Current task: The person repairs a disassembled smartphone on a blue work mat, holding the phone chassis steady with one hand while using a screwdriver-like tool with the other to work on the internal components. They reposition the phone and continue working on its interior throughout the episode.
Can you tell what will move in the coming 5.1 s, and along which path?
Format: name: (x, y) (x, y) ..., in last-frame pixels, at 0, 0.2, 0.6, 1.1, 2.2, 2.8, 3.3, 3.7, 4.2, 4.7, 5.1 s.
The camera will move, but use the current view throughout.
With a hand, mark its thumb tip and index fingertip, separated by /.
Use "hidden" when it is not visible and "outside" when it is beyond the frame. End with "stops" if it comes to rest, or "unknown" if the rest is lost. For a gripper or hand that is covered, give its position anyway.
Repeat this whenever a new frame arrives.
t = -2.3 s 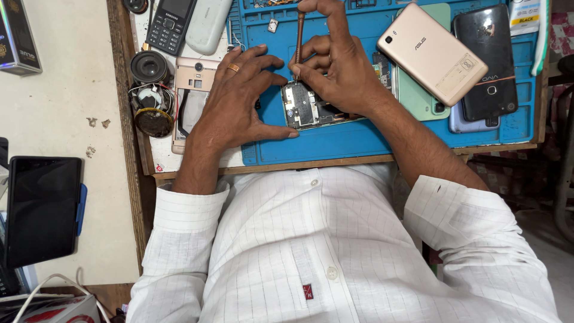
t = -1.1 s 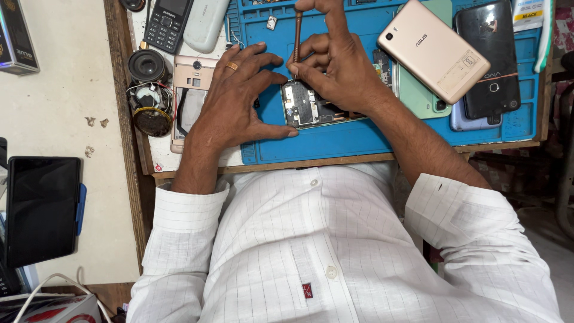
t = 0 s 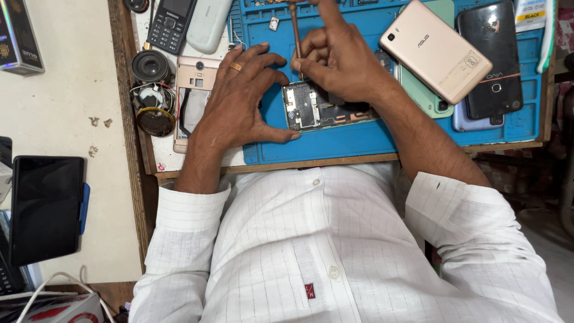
copper-colored precision screwdriver: (297, 38) (298, 39) (296, 46) (299, 55) (302, 53) (301, 55) (298, 58) (298, 59) (300, 54) (303, 47) (299, 41)
right hand: (297, 61)/outside (297, 61)/outside (291, 67)/(302, 14) (295, 72)/(308, 29) (295, 68)/(312, 28) (294, 70)/(310, 29) (293, 76)/(307, 35) (294, 77)/(303, 32) (297, 71)/(307, 29) (296, 62)/(320, 7) (298, 53)/outside

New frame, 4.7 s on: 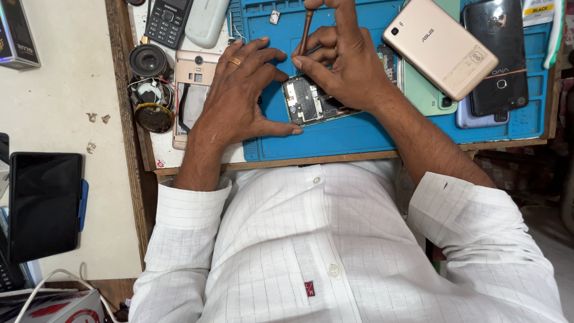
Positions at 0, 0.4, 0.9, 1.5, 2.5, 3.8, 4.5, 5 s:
copper-colored precision screwdriver: (304, 41) (301, 35) (301, 35) (292, 38) (292, 46) (296, 40) (301, 39) (303, 41)
disassembled smartphone chassis: (341, 90) (341, 90) (341, 90) (342, 94) (345, 104) (344, 97) stops
right hand: (298, 57)/outside (299, 48)/outside (302, 48)/outside (291, 54)/outside (298, 61)/(282, 2) (295, 57)/outside (294, 52)/outside (296, 56)/outside

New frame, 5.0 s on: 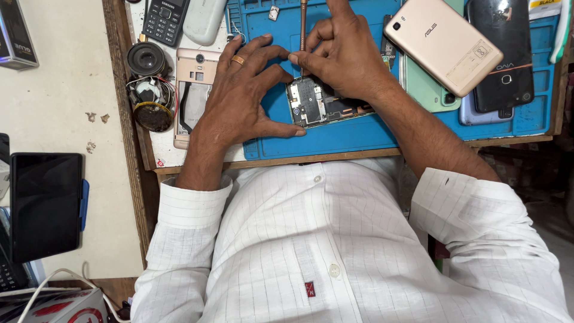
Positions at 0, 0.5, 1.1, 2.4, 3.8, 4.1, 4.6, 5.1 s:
copper-colored precision screwdriver: (303, 37) (298, 29) (302, 55) (339, 38) (366, 64) (354, 80) (372, 60) (376, 51)
right hand: (296, 53)/outside (297, 45)/outside (318, 78)/(317, 71) (344, 76)/(348, 62) (359, 84)/(344, 71) (344, 98)/(334, 85) (362, 71)/(356, 60) (362, 70)/(365, 36)

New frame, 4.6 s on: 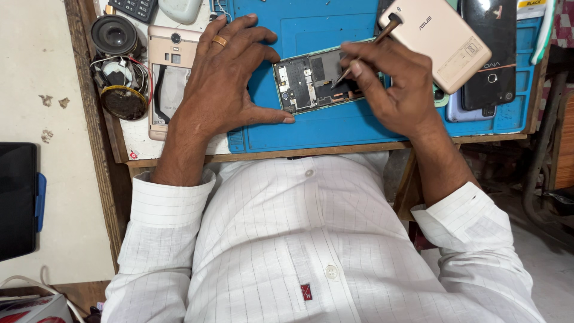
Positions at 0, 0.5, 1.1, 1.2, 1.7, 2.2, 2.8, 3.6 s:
copper-colored precision screwdriver: (365, 51) (369, 42) (370, 36) (369, 36) (315, 62) (311, 39) (293, 34) (286, 41)
right hand: (354, 62)/(348, 50) (353, 61)/(359, 25) (355, 52)/(352, 28) (361, 50)/(356, 26) (316, 79)/(324, 26) (309, 51)/(330, 9) (290, 42)/(306, 4) (276, 57)/(285, 7)

